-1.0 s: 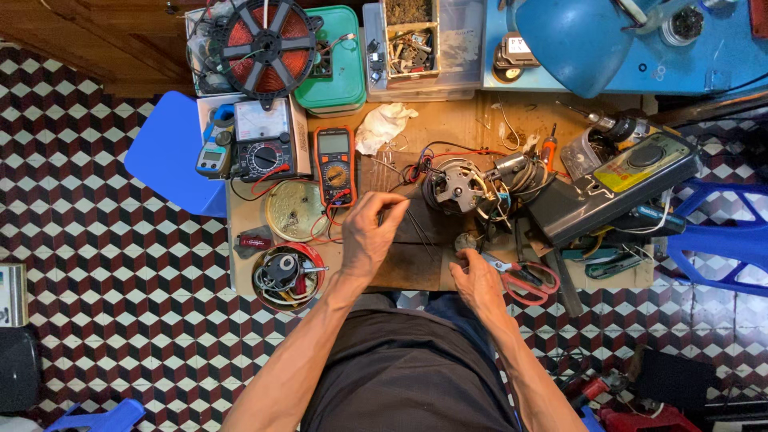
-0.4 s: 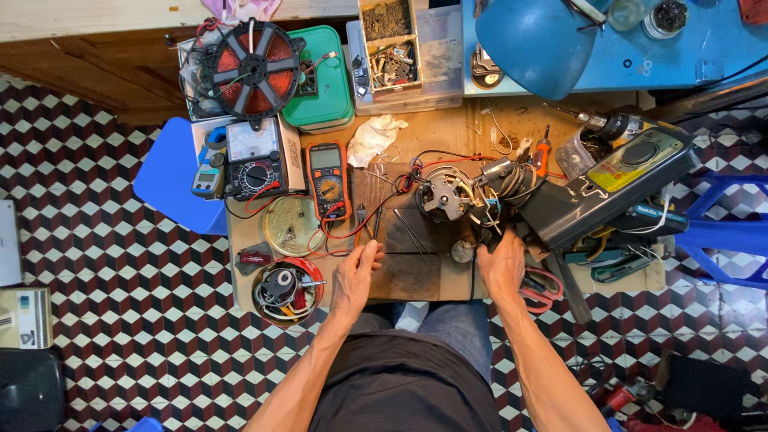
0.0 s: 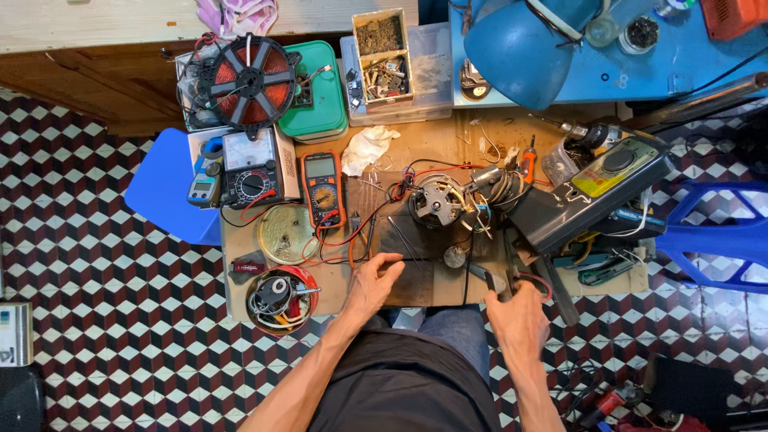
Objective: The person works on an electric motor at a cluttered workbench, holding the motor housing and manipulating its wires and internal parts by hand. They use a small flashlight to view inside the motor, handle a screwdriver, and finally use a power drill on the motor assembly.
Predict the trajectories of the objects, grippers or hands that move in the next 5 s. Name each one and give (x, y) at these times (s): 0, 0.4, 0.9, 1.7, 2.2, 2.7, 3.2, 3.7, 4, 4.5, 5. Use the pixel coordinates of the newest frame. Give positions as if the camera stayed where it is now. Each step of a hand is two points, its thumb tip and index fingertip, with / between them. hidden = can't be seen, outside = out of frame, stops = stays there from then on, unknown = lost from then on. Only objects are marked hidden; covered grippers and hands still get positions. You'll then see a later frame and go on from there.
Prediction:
left hand: (399, 265)/(398, 258) (414, 239)/(405, 214) (418, 219)/(416, 189) (418, 226)/(416, 192) (419, 226)/(417, 192) (393, 239)/(389, 218) (380, 186)/(374, 182) (388, 186)/(381, 184) (368, 185)/(366, 184) (458, 274)/(458, 269) (513, 280)/(510, 273)
right hand: (492, 292)/(519, 283) (444, 244)/(471, 214) (429, 220)/(458, 193) (434, 231)/(462, 199) (435, 233)/(463, 199) (435, 233)/(466, 197) (473, 286)/(517, 256) (511, 321)/(539, 312) (591, 332)/(593, 331) (658, 213)/(647, 210) (589, 166)/(578, 166)

